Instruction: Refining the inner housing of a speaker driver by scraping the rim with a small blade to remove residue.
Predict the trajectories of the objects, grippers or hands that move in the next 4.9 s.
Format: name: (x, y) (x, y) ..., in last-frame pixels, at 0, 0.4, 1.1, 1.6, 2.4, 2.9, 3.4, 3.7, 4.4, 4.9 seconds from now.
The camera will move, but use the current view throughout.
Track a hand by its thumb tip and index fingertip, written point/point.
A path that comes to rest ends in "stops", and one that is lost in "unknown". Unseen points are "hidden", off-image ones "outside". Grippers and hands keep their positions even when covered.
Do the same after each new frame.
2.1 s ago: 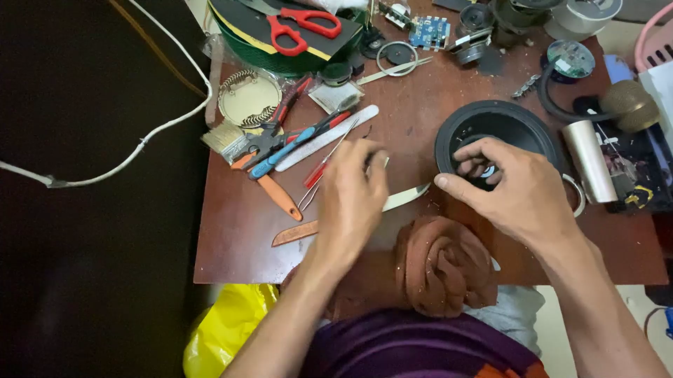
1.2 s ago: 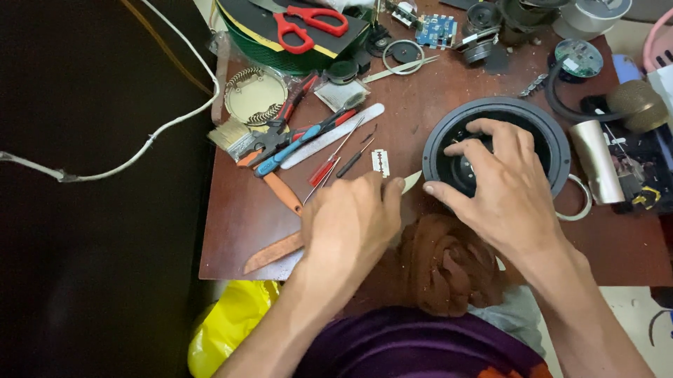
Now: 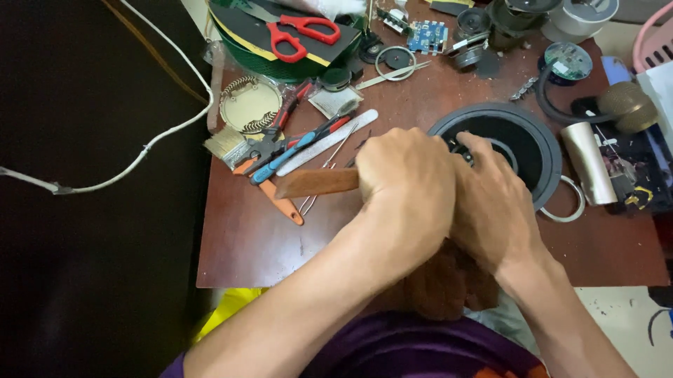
wooden-handled knife: (368, 176) (352, 177) (350, 157) (351, 167) (351, 163) (351, 168) (352, 158) (359, 169) (360, 171) (370, 202)
left hand: (417, 163)/(425, 173) (426, 152)/(396, 159) (427, 145)/(415, 139) (431, 152)/(397, 154) (436, 154)/(403, 162) (432, 152)/(408, 164) (424, 149)/(415, 149) (431, 155)/(411, 170) (436, 155)/(390, 167) (423, 178)/(408, 194)
right hand: (445, 195)/(437, 141) (446, 202)/(460, 153) (445, 189)/(458, 158) (448, 191)/(456, 156) (448, 195)/(454, 160) (448, 196)/(453, 156) (446, 196)/(455, 157) (448, 197)/(454, 157) (455, 203)/(454, 158) (447, 192)/(459, 166)

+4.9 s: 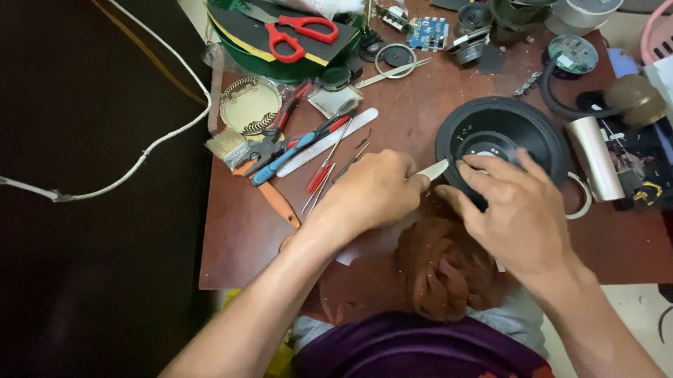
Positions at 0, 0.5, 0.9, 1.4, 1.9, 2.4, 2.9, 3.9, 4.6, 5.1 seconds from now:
wooden-handled knife: (368, 205) (372, 204) (372, 210) (379, 188) (385, 199) (375, 204) (336, 217) (414, 157) (404, 192) (399, 159)
left hand: (422, 180)/(407, 195) (423, 179)/(425, 184) (414, 193)/(421, 197) (415, 171)/(423, 168) (439, 173)/(428, 185) (435, 176)/(423, 182) (380, 192)/(376, 190) (451, 142)/(450, 146) (444, 180)/(443, 194) (442, 126)/(428, 149)
right hand: (447, 193)/(459, 166) (451, 181)/(460, 169) (448, 183)/(460, 168) (449, 187)/(458, 167) (476, 173)/(476, 154) (451, 154)/(457, 170) (447, 157)/(462, 164) (479, 144)/(480, 170) (458, 107)/(454, 159) (421, 175)/(452, 180)

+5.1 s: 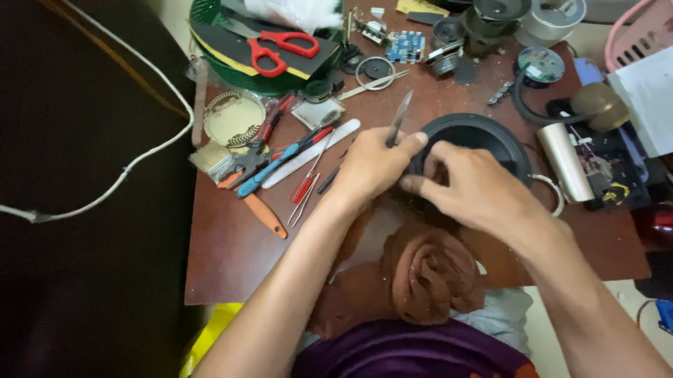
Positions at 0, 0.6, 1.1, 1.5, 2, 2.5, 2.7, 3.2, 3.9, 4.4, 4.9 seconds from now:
black speaker housing: (470, 166) (463, 163) (465, 164) (467, 168) (463, 173) (466, 180) (467, 179) (468, 178) (465, 178) (456, 174) (452, 187)
wooden-handled knife: (381, 168) (368, 197) (373, 194) (377, 187) (379, 200) (371, 216) (374, 211) (381, 188) (381, 192) (376, 195) (357, 224)
black rubber gasket ring: (470, 166) (463, 163) (465, 164) (470, 168) (465, 173) (466, 180) (467, 179) (468, 178) (471, 172) (466, 166) (453, 183)
left hand: (420, 136)/(408, 158) (408, 162)/(397, 182) (405, 172)/(410, 185) (409, 166)/(407, 175) (416, 176)/(414, 200) (420, 192)/(410, 195) (405, 193)/(404, 189) (419, 147)/(414, 165) (419, 149)/(418, 162) (406, 148)/(405, 170) (410, 214)/(394, 225)
right hand: (402, 184)/(432, 188) (413, 196)/(428, 187) (432, 159)/(427, 180) (472, 149)/(473, 169) (460, 144)/(446, 169) (410, 183)/(424, 180) (416, 187)/(423, 185) (424, 160)/(430, 165) (479, 147)/(486, 177) (482, 152)/(470, 177) (394, 160)/(415, 192)

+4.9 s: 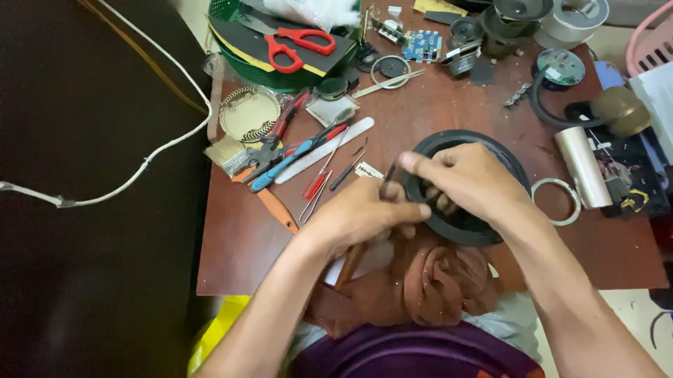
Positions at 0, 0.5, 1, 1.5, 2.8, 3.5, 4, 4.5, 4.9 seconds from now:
wooden-handled knife: (369, 222) (367, 202) (371, 200) (370, 195) (373, 191) (375, 191) (374, 191) (368, 189) (378, 191)
black rubber gasket ring: (466, 184) (467, 185) (469, 184) (478, 169) (467, 173) (502, 131) (614, 155) (538, 145) (520, 149)
left hand: (423, 213)/(406, 224) (409, 184)/(405, 184) (417, 156)/(415, 171) (404, 160)/(402, 180) (412, 152)/(403, 167) (414, 155)/(405, 173) (411, 156)/(400, 172) (407, 150)/(398, 158) (421, 161)/(398, 161)
right hand: (407, 159)/(427, 191) (403, 183)/(427, 204) (435, 171)/(426, 188) (472, 142)/(466, 173) (417, 165)/(426, 151) (504, 119)/(506, 126) outside (554, 136)/(579, 133) (514, 203)/(518, 155)

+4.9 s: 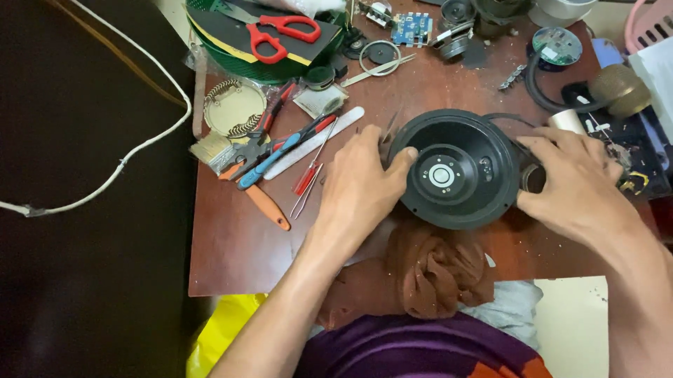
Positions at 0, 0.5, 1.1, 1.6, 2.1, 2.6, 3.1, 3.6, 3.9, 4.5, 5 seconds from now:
black speaker housing: (453, 169) (444, 171) (421, 180) (426, 179) (477, 133) (479, 132) (471, 134) (471, 135) (468, 147) (460, 147) (460, 147)
wooden-handled knife: (368, 184) (359, 207) (332, 212) (330, 189) (368, 159) (399, 113) (403, 109) (403, 116) (386, 126) (391, 131) (386, 134)
black rubber gasket ring: (515, 134) (515, 136) (522, 108) (536, 104) stops
left hand: (411, 151)/(388, 152) (393, 175)/(378, 198) (370, 181)/(354, 185) (386, 143)/(373, 148) (416, 130)/(410, 129) (483, 96)/(470, 109) (498, 98)/(479, 111) (498, 102)/(479, 115) (472, 99)/(454, 114) (476, 108)/(461, 121) (466, 109)/(450, 118)
right hand: (510, 190)/(513, 141) (529, 162)/(525, 158) (576, 123)/(587, 113) (468, 167)/(456, 158) (559, 115)/(520, 97) (543, 120)/(517, 97) (524, 121)/(494, 109) (523, 127)/(495, 116) (506, 144)/(498, 121) (493, 158)/(493, 131) (492, 157)/(493, 141)

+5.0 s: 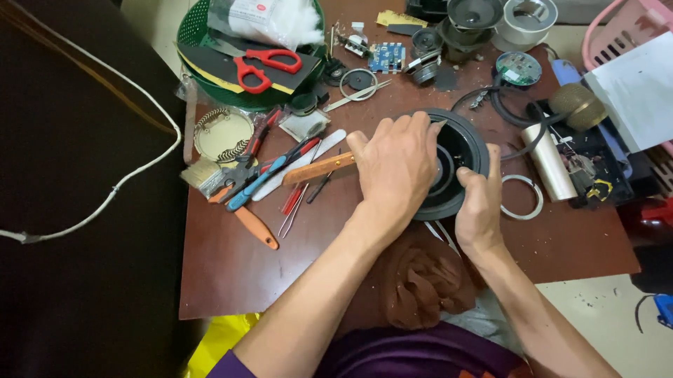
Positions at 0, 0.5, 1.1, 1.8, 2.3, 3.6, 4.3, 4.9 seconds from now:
black speaker housing: (433, 164) (433, 163) (431, 163) (431, 162) (436, 162) (441, 168) (513, 135) (470, 134)
wooden-handled knife: (364, 154) (356, 158) (355, 150) (350, 148) (268, 176) (339, 205) stops
flat slotted metal blade: (443, 236) (443, 236) (443, 236) (443, 236) (443, 236) (443, 236) (443, 178) hidden
left hand: (435, 129)/(421, 138) (422, 128)/(409, 140) (422, 120)/(409, 138) (416, 116)/(407, 137) (325, 139)/(323, 137) (382, 154)/(378, 159) (380, 170)/(362, 158) (340, 150)/(345, 136)
right hand: (462, 172)/(463, 157) (464, 172)/(462, 160) (461, 173)/(461, 159) (459, 175)/(461, 161) (471, 168)/(468, 159) (466, 130)/(455, 128) (542, 141)/(528, 125) (519, 129)/(508, 121)

